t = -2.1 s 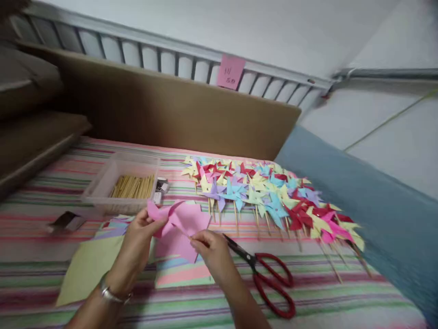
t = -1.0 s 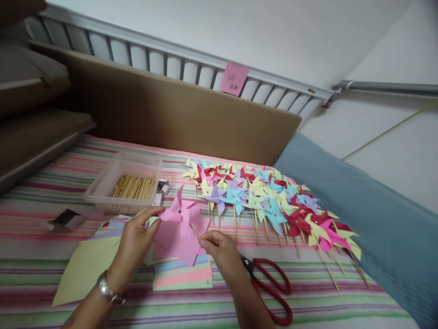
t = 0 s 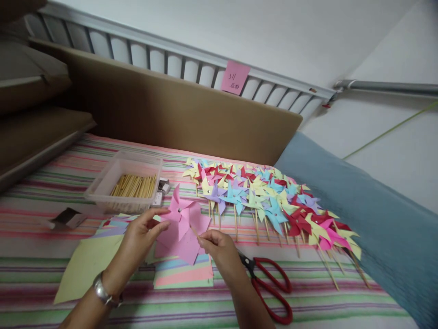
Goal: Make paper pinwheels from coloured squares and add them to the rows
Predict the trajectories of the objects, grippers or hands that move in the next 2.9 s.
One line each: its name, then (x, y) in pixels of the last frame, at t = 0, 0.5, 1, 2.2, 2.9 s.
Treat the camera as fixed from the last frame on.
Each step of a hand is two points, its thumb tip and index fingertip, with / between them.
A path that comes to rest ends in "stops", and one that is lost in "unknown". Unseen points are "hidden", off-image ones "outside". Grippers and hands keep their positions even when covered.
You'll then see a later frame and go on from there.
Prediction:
pink paper pinwheel on a stick: (179, 212) (175, 214) (175, 219) (176, 221) (178, 213)
left hand: (169, 222)/(168, 210) (170, 219)/(169, 223) (162, 212)/(163, 205) (166, 229)/(168, 221) (163, 215)/(158, 200)

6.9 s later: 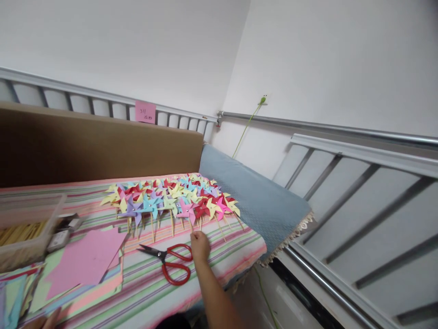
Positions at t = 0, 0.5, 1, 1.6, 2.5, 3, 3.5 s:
pale yellow paper square: outside outside outside outside outside (53, 271) (84, 250)
right hand: (194, 234)/(192, 236) (185, 233)/(183, 234) (185, 232)/(183, 235) (99, 252)/(95, 253) (84, 268)/(75, 272) (96, 240)/(80, 251) (98, 242)/(103, 236)

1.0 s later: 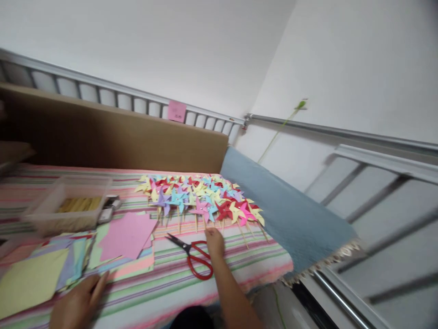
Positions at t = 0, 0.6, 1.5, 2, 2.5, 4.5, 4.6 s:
pale yellow paper square: (31, 279) (31, 279) (31, 270) (109, 238) (127, 226) (102, 233) (101, 233)
red-handled scissors: (191, 251) (191, 251) (191, 251) (191, 251) (191, 251) hidden (128, 288)
left hand: (113, 280)/(109, 286) (102, 268)/(97, 288) (30, 282)/(36, 273) (91, 237)/(100, 232) (116, 225)/(124, 221) (107, 232)/(111, 229) (107, 233)/(111, 231)
right hand: (208, 230)/(206, 232) (138, 232)/(134, 232) (128, 243)/(121, 245) (139, 221)/(125, 228) (138, 223)/(141, 219) unknown

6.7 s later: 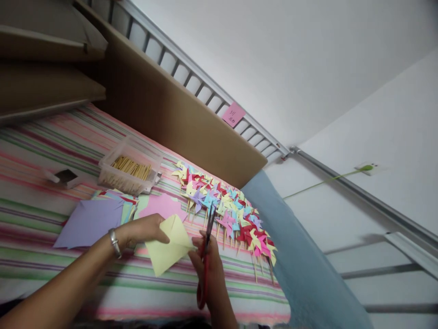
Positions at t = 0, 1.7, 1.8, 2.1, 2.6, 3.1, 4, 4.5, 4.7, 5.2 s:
pale yellow paper square: (169, 244) (163, 230) (163, 231) (164, 232) (164, 231) (160, 225) (181, 242) (163, 226) (162, 230) (165, 234)
red-handled scissors: (205, 256) (167, 304) (167, 305) (168, 301) (167, 298) (169, 314) (204, 257) (179, 277) (172, 306) (171, 309)
left hand: (168, 241)/(175, 241) (165, 230)/(166, 228) (165, 229)/(166, 227) (168, 231)/(170, 227) (166, 230)/(169, 227) (163, 224)/(164, 222) (173, 232)/(175, 232) (167, 225)/(166, 223) (164, 228)/(164, 226) (165, 234)/(169, 231)
right hand: (191, 253)/(198, 235) (158, 312)/(154, 306) (157, 312)/(153, 306) (159, 302)/(155, 298) (157, 302)/(155, 299) outside/(156, 314) (195, 250)/(200, 238) (167, 277)/(171, 263) (160, 312)/(159, 302) (159, 315)/(157, 311)

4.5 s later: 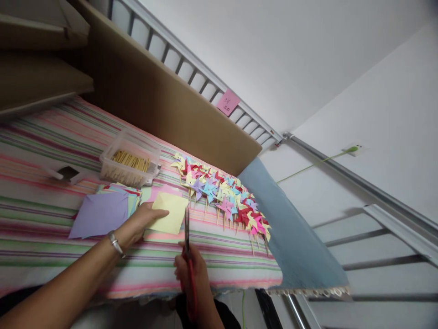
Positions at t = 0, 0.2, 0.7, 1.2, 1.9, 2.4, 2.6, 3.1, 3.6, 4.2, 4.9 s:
pale yellow paper square: (169, 213) (168, 216) (171, 219) (171, 220) (170, 220) (167, 216) (172, 233) (185, 230) (172, 213) (171, 218) (172, 221)
red-handled scissors: (188, 254) (183, 278) (183, 280) (182, 275) (181, 274) (194, 289) (212, 268) (211, 236) (192, 243) (190, 282) (186, 276)
left hand: (172, 211)/(171, 210) (171, 214)/(170, 213) (172, 219)/(175, 217) (173, 219)/(174, 218) (172, 220)/(174, 218) (167, 216)/(169, 213) (173, 233)/(177, 231) (181, 222)/(184, 223) (176, 212)/(175, 212) (171, 218)/(173, 217) (173, 221)/(176, 219)
right hand: (177, 255)/(179, 244) (174, 282)/(171, 276) (173, 285)/(171, 283) (171, 280)/(170, 277) (170, 279)/(169, 277) (189, 304)/(183, 283) (200, 267)/(204, 252) (200, 233)/(203, 223) (181, 240)/(186, 230) (181, 288)/(177, 286) (177, 280)/(175, 277)

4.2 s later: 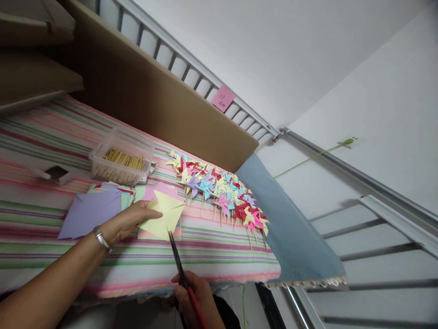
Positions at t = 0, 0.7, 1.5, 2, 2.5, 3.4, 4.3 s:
pale yellow paper square: (164, 215) (165, 218) (162, 215) (170, 249) (173, 225) hidden (161, 218)
red-handled scissors: (183, 279) (180, 272) (189, 281) (195, 240) (195, 231) (180, 279) (180, 280)
left hand: (164, 215)/(166, 214) (166, 218)/(169, 215) (163, 215)/(165, 213) (173, 246)/(177, 246) (178, 222)/(181, 217) unknown
right hand: (174, 285)/(171, 283) (171, 277)/(169, 274) (183, 292)/(179, 282) (184, 244)/(186, 227) (185, 228)/(189, 219) (168, 285)/(169, 279) (169, 286)/(168, 283)

